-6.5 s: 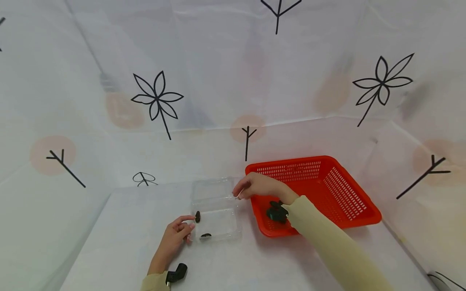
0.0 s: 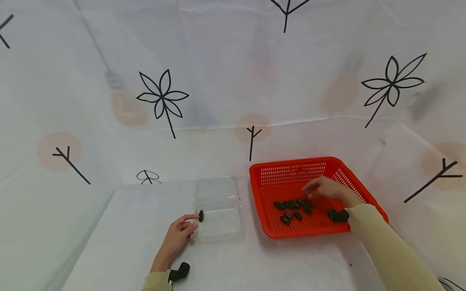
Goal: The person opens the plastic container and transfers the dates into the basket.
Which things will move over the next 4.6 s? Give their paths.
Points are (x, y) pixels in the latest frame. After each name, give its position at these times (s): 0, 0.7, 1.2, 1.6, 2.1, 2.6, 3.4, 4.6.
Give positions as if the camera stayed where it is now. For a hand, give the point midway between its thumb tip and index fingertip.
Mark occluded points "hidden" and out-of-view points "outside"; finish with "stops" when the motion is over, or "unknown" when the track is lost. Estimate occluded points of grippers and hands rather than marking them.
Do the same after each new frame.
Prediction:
dark oval date: (201, 216) (201, 216) (201, 216) (201, 216) (201, 216) (201, 218) (201, 233) (211, 234)
right hand: (312, 194) (288, 188) (256, 191) (232, 199) (214, 210) (210, 221) (210, 232) (212, 236)

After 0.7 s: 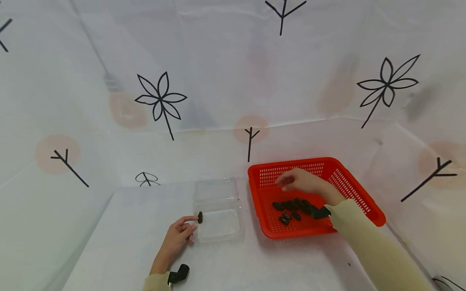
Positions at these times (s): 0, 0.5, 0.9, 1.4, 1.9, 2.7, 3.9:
dark oval date: (200, 217) (200, 217) (200, 217) (200, 217) (200, 219) (200, 234) (210, 235)
right hand: (286, 188) (254, 191) (230, 199) (213, 211) (209, 222) (209, 233) (211, 237)

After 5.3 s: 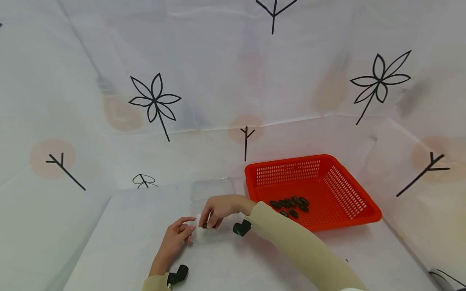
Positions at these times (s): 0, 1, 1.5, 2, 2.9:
dark oval date: (208, 226) (255, 196) (286, 190) (305, 191) (309, 200)
right hand: (210, 227) (258, 196) (290, 189) (309, 191) (314, 192)

